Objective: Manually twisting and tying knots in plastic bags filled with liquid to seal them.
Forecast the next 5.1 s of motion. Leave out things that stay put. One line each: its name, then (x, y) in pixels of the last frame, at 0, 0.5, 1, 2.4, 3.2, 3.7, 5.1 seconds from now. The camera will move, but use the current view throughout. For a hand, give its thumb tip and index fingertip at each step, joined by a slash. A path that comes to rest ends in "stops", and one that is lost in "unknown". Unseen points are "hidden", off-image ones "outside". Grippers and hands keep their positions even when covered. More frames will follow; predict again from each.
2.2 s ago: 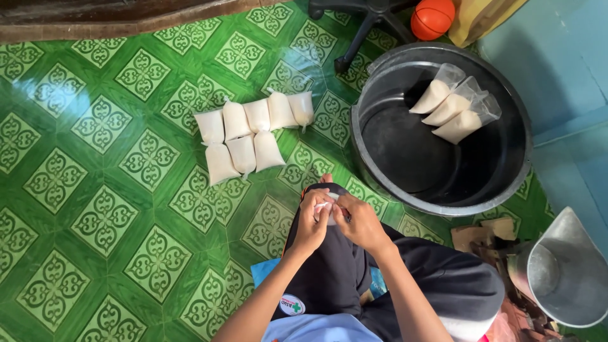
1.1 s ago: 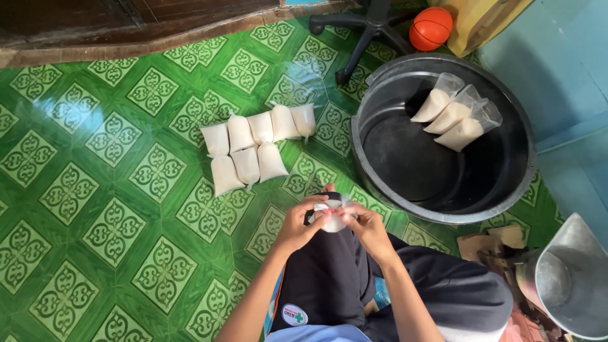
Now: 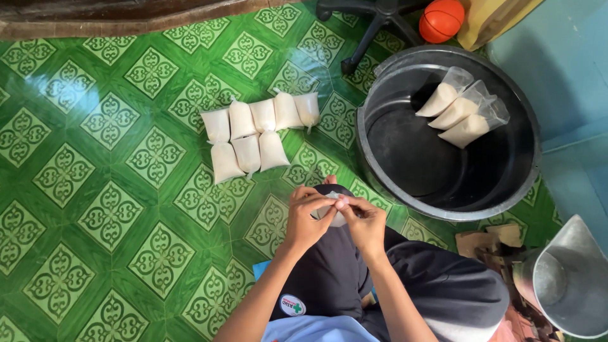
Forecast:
left hand: (339, 205)/(338, 202) (340, 209)/(325, 190) (341, 207)/(328, 200) (328, 195)/(320, 197) (327, 198)/(331, 204) (330, 198)/(326, 205) (323, 205)/(324, 217)
right hand: (337, 204)/(339, 199) (348, 202)/(341, 204) (347, 210)/(346, 206) (354, 210)/(355, 215) (342, 208)/(344, 210) (347, 204)/(345, 207) (336, 216)/(339, 214)

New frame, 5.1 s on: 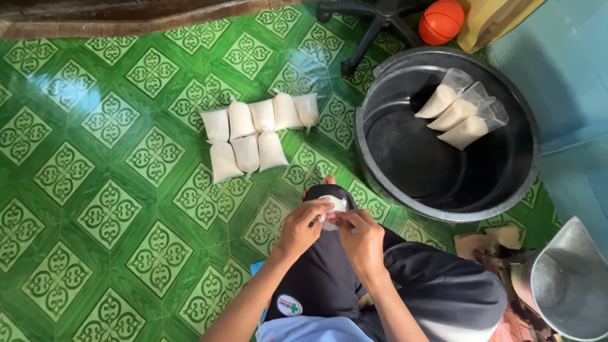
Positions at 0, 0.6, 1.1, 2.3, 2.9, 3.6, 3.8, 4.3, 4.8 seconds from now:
left hand: (322, 207)/(322, 219) (335, 219)/(332, 201) (329, 205)/(329, 213) (340, 215)/(330, 219) (342, 214)/(331, 209) (338, 213)/(330, 196) (333, 209)/(325, 192) (335, 208)/(327, 203) (336, 205)/(343, 195)
right hand: (335, 218)/(337, 216) (343, 217)/(340, 213) (340, 209)/(343, 212) (346, 210)/(350, 225) (338, 207)/(341, 201) (339, 205)/(337, 202) (336, 210)/(335, 208) (341, 210)/(342, 208) (341, 210)/(345, 211)

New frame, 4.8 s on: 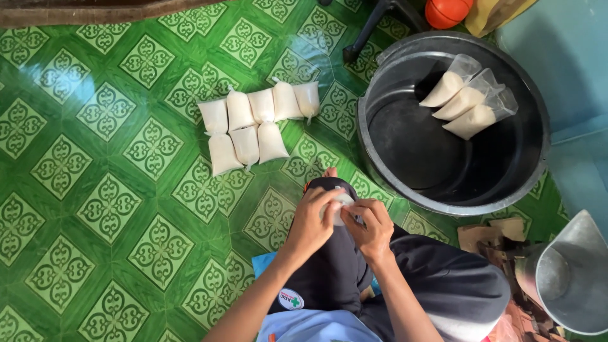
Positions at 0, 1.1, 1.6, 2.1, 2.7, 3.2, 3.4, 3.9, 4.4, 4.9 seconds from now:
knotted plastic bag of white filling: (340, 208) (335, 209) (336, 208) (334, 208) (331, 208) (335, 208) (331, 206) (349, 205) (357, 204) (359, 180)
left hand: (338, 202)/(345, 192) (331, 201)/(330, 201) (338, 209)/(330, 206) (331, 198)/(323, 200) (341, 219)/(321, 195) (344, 222)/(327, 199) (348, 220)/(319, 188) (360, 222)/(334, 180) (326, 248)/(323, 201) (277, 219)/(255, 228)
right hand: (343, 206)/(347, 207) (350, 214)/(349, 208) (341, 210)/(344, 212) (342, 210)/(343, 214) (343, 217)/(345, 211) (351, 228)/(343, 215) (343, 233)/(343, 216) (347, 246)/(311, 235) (360, 231)/(359, 194) (384, 166)/(359, 165)

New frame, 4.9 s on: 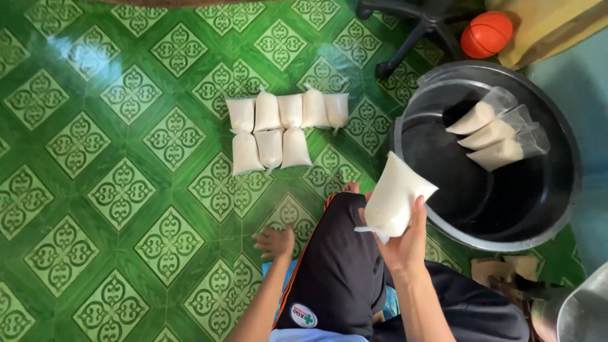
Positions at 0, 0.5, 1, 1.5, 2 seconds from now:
knotted plastic bag of white filling: (395, 198) (359, 159) (322, 149) (321, 152) (318, 148)
left hand: (286, 220)/(263, 226) (280, 222)/(249, 237) stops
right hand: (426, 188)/(395, 182) (357, 156)/(360, 152) (319, 145)/(325, 149) (321, 150)/(334, 150) (326, 144)/(327, 150)

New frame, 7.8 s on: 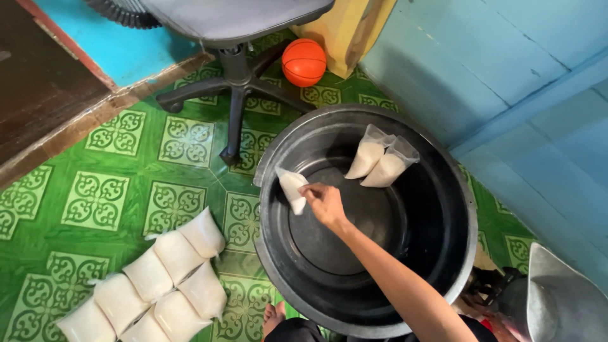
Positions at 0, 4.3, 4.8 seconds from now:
right hand: (304, 192)/(301, 193) (403, 164)/(403, 161) (389, 162)/(399, 141)

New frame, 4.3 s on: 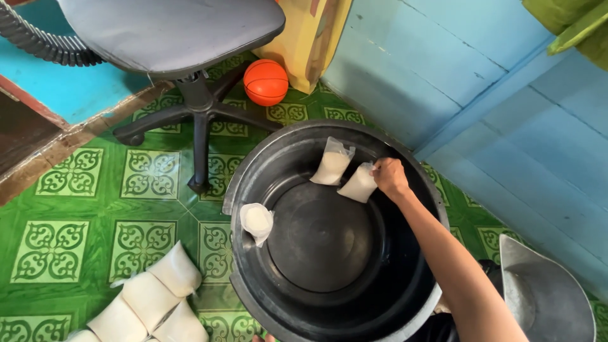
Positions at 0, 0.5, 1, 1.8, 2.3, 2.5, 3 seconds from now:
open plastic bag of white filling: (257, 221) (257, 221) (257, 221) (275, 254) outside outside outside
right hand: (375, 173)/(375, 170) (360, 175)/(367, 154) (268, 244)/(272, 201) (285, 242)/(286, 238) (337, 327)/(332, 334) outside outside

